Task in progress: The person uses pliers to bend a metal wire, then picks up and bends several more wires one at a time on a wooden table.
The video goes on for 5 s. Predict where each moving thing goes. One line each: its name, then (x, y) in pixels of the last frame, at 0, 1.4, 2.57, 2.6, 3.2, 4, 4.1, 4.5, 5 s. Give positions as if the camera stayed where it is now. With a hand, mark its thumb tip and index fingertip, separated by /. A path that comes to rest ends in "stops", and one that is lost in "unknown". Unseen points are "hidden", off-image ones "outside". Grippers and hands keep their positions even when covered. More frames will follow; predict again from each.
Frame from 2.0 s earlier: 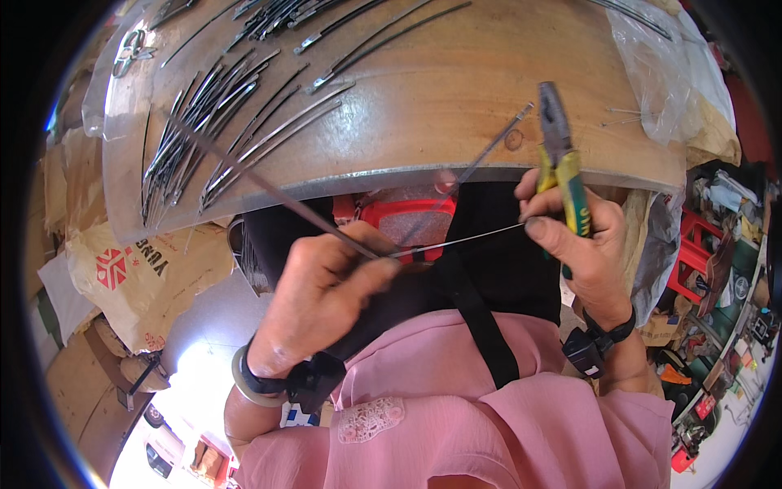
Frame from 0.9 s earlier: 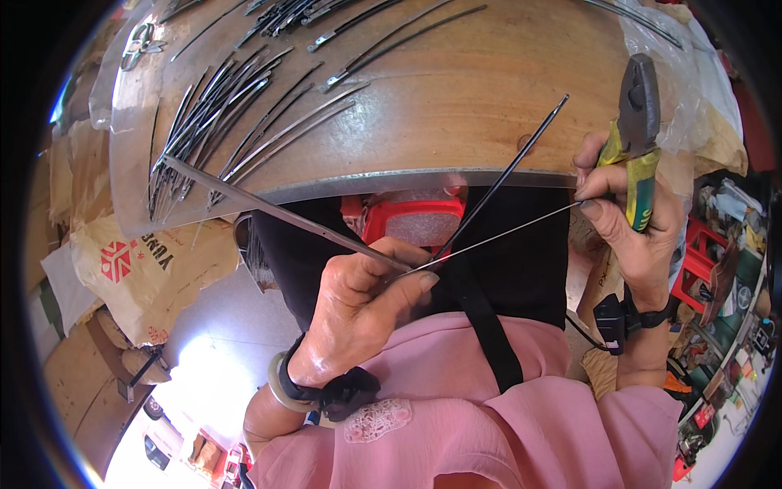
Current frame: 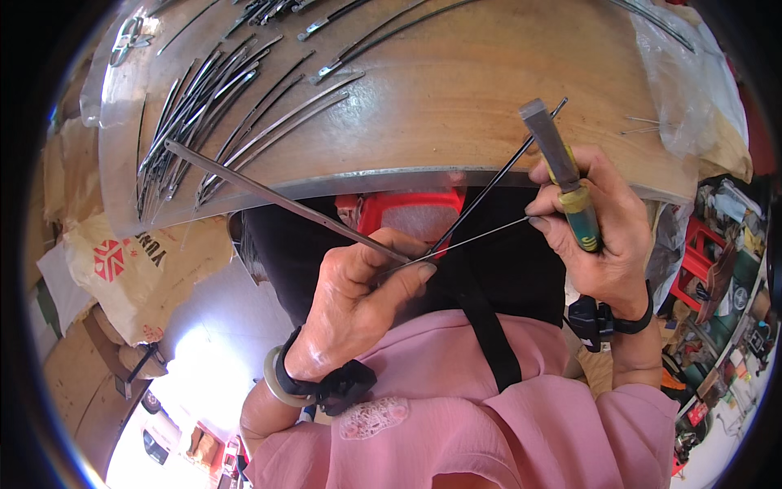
yellow and green pliers: (567, 186) (495, 197) (497, 205) (497, 205) (495, 205) (478, 210) (474, 213) (459, 219) (444, 226)
hinged metal rib: (413, 260) (438, 250) (433, 262) (432, 262) (433, 263) (435, 258) (436, 257) (433, 251) (425, 243)
thin silver wire: (477, 237) (466, 238) (465, 249) (465, 249) (463, 250) (457, 248) (456, 247) (448, 246) (451, 252)
left hand: (423, 274)/(426, 264) (450, 262)/(449, 251) (443, 273)/(443, 259) (444, 273)/(443, 260) (446, 273)/(445, 262) (446, 270)/(449, 256) (446, 269)/(449, 253) (446, 264)/(448, 243) (448, 254)/(453, 237)
right hand: (532, 217)/(544, 203) (508, 228)/(530, 210) (496, 243)/(514, 221) (495, 242)/(514, 220) (492, 243)/(510, 220) (485, 240)/(508, 224) (484, 239)/(508, 224) (488, 237)/(498, 219) (489, 237)/(498, 227)

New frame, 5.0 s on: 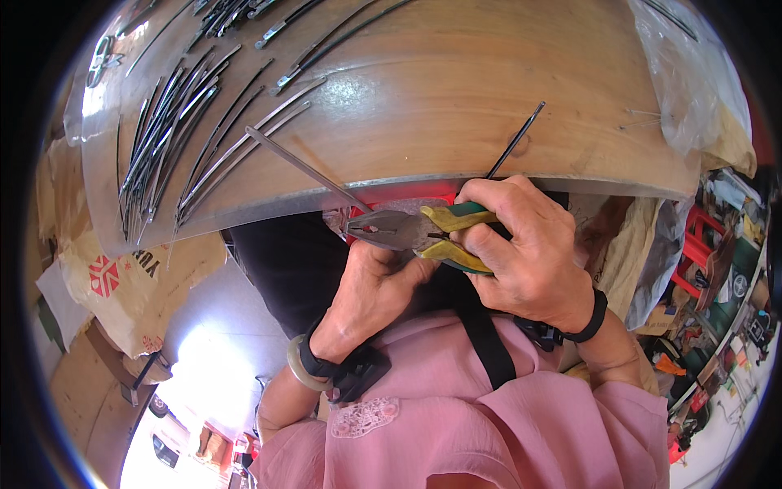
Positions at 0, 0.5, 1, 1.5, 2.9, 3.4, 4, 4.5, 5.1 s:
yellow and green pliers: (426, 233) (426, 238) (440, 239) (529, 199) (614, 186) (624, 178) (480, 226) (437, 237) (428, 241)
hinged metal rib: (409, 248) (407, 254) (420, 275) (410, 293) (354, 282) (393, 298) (405, 307) (402, 311) (394, 291)
thin silver wire: (435, 260) (437, 267) (440, 274) (464, 271) (465, 254) (465, 227) (456, 279) (441, 286) (375, 348)
left hand: (433, 259)/(439, 240) (436, 267)/(440, 254) (423, 291)/(425, 284) (411, 307)/(411, 311) (337, 285)/(359, 267) (383, 313)/(398, 275) (408, 320)/(413, 318) (399, 329)/(411, 306) (436, 280)/(444, 263)
right hand: (475, 242)/(483, 233) (465, 256)/(473, 240) (463, 269)/(478, 247) (510, 255)/(527, 230) (580, 245)/(578, 227) (610, 238)/(595, 214) (528, 261)/(532, 239) (502, 264)/(493, 239) (495, 261)/(485, 244)

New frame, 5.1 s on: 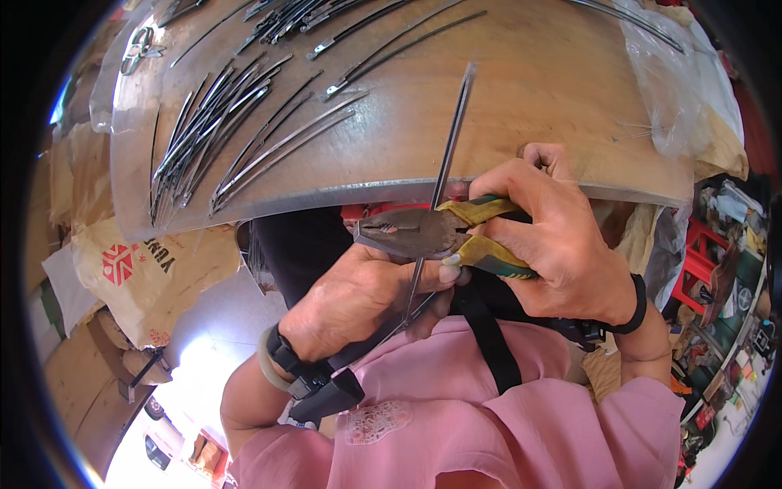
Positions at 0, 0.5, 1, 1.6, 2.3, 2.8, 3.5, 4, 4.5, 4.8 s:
yellow and green pliers: (447, 235) (517, 224) (460, 264) (604, 126) outside (632, 107) (667, 170) (708, 161) (673, 144) (666, 137)
hinged metal rib: (415, 281) (424, 248) (400, 276) (221, 128) hidden hidden hidden hidden hidden hidden
hinged metal rib: (349, 76) (349, 76) (349, 76) (349, 76) (349, 76) (362, 64) (302, 192) (402, 239) (424, 251) (418, 232)
thin silver wire: hidden hidden hidden hidden (552, 11) (500, 153) (539, 245) (537, 226) (521, 217) (516, 199)
left hand: (454, 267)/(461, 256) (418, 243)/(424, 239) (389, 252)/(391, 249) (202, 172)/(189, 149) (532, 68)/(533, 7) (395, 94)/(400, 50) (309, 149)/(303, 116) (417, 250)/(416, 226) (431, 260)/(430, 251) (421, 246)/(422, 238)
right hand: (505, 254)/(496, 236) (524, 277)/(527, 242) (495, 290)/(495, 260) (637, 156)/(636, 137) (584, 19)/outside (587, 159)/(590, 146) (638, 215)/(625, 201) (659, 216)/(652, 191) (615, 197)/(620, 179) (600, 181)/(610, 168)

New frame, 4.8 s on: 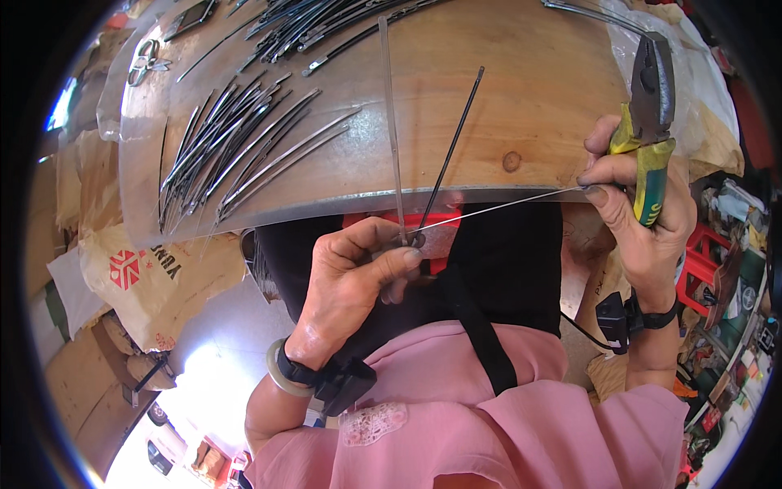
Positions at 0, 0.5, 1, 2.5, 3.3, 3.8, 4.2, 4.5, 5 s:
yellow and green pliers: (645, 137) (669, 141) (463, 189) (500, 244) (455, 193) (596, 118) (663, 60) (735, 104) (689, 152)
hinged metal rib: (411, 241) (420, 259) (426, 273) (432, 233) (363, 195) (314, 88) hidden hidden hidden
hinged metal rib: hidden hidden hidden (338, 54) (338, 54) (338, 54) (379, 28) (415, 21) (332, 51)
thin silver wire: (499, 207) (521, 224) (460, 242) hidden hidden hidden hidden hidden hidden
thin silver wire: hidden hidden hidden hidden hidden hidden hidden (697, 109) (630, 155)
left hand: (413, 254)/(414, 246) (427, 269)/(425, 268) (433, 291)/(433, 285) (429, 236)/(428, 235) (357, 176)/(346, 179) (327, 110)/(322, 70) (369, 35)/(366, 25) (410, 27)/(398, 21) (323, 58)/(323, 65)
right hand: (580, 185)/(590, 172) (606, 197)/(613, 176) (511, 221)/(510, 189) (509, 292)/(513, 253) (506, 247)/(509, 200) (626, 149)/(629, 136) (677, 107)/(685, 91) (711, 120)/(708, 96) (678, 175)/(668, 158)

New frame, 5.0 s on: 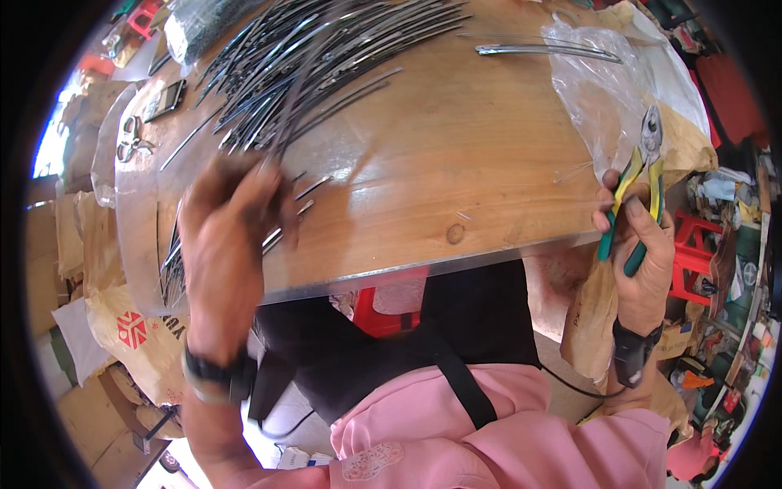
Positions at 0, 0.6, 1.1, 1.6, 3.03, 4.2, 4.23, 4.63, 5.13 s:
yellow and green pliers: (643, 177) (613, 206) (439, 267) (417, 292) (371, 293) (576, 133) (578, 132) (593, 167) (597, 177)
hinged metal rib: (276, 159) (385, 326) (402, 344) (395, 348) (309, 311) hidden hidden hidden hidden
hinged metal rib: hidden hidden hidden hidden hidden (245, 125) (240, 128) (306, 264) (326, 364)
hinged metal rib: hidden hidden hidden hidden hidden (300, 113) (300, 109) (334, 126) (334, 126)
thin silver wire: (564, 210) (472, 284) (435, 315) (379, 374) hidden hidden hidden hidden hidden
thin silver wire: hidden hidden hidden hidden hidden (459, 197) (461, 195) (463, 240) (480, 277)
left hand: (267, 174)/(270, 176) (391, 339)/(391, 318) (407, 354)/(406, 345) (388, 328)/(405, 311) (307, 301)/(310, 305) (241, 151)/(241, 140) (235, 148)/(236, 137) (294, 268)/(300, 229) (317, 389)/(343, 315)
right hand: (631, 206)/(620, 189) (584, 256)/(579, 239) (484, 289)/(482, 266) (477, 301)/(467, 285) (425, 334)/(430, 298) (550, 175)/(545, 165) (548, 174)/(542, 165) (579, 204)/(571, 184) (596, 222)/(579, 202)

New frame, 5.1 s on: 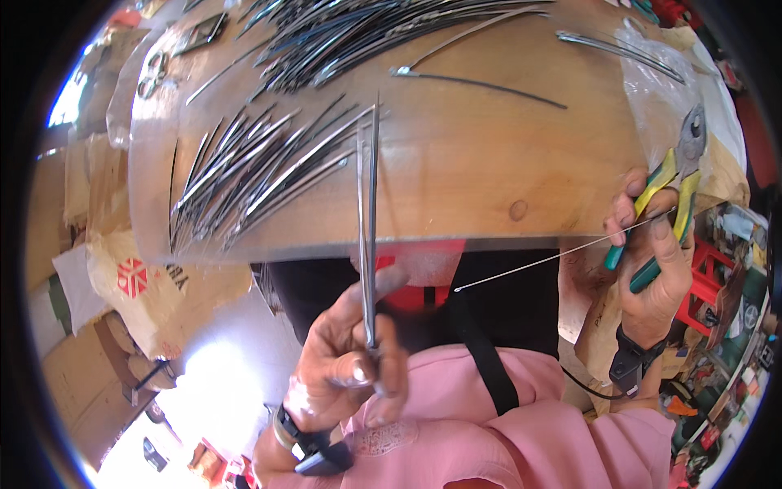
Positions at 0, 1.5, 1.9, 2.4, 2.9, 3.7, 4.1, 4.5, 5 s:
yellow and green pliers: (672, 186) (484, 239) (476, 277) (542, 270) (518, 281) (613, 166) (731, 137) (653, 179) (661, 214)
hinged metal rib: (371, 330) (435, 308) (435, 320) (443, 291) (448, 282) (280, 168) hidden hidden hidden
hinged metal rib: (413, 71) (413, 71) (413, 71) (413, 71) (413, 71) (413, 71) (424, 73) (401, 105) (457, 297)
thin silver wire: (547, 258) (472, 285) (409, 361) hidden hidden hidden hidden hidden hidden
thin silver wire: hidden hidden hidden hidden hidden hidden (698, 153) (560, 203) (550, 283)
left hand: (362, 360)/(397, 275) (446, 319)/(427, 326) (450, 318)/(472, 293) (449, 286)/(452, 287) (446, 285)/(451, 276) (270, 179)/(260, 153) (402, 77)/(411, 62) (373, 113)/(377, 106) (463, 308)/(478, 275)
right hand: (666, 227)/(652, 205) (524, 270)/(527, 247) (523, 292)/(517, 277) (520, 327)/(534, 289) (518, 335)/(522, 291) (645, 198)/(646, 177) (696, 164)/(694, 139) (628, 209)/(623, 203) (660, 256)/(642, 221)

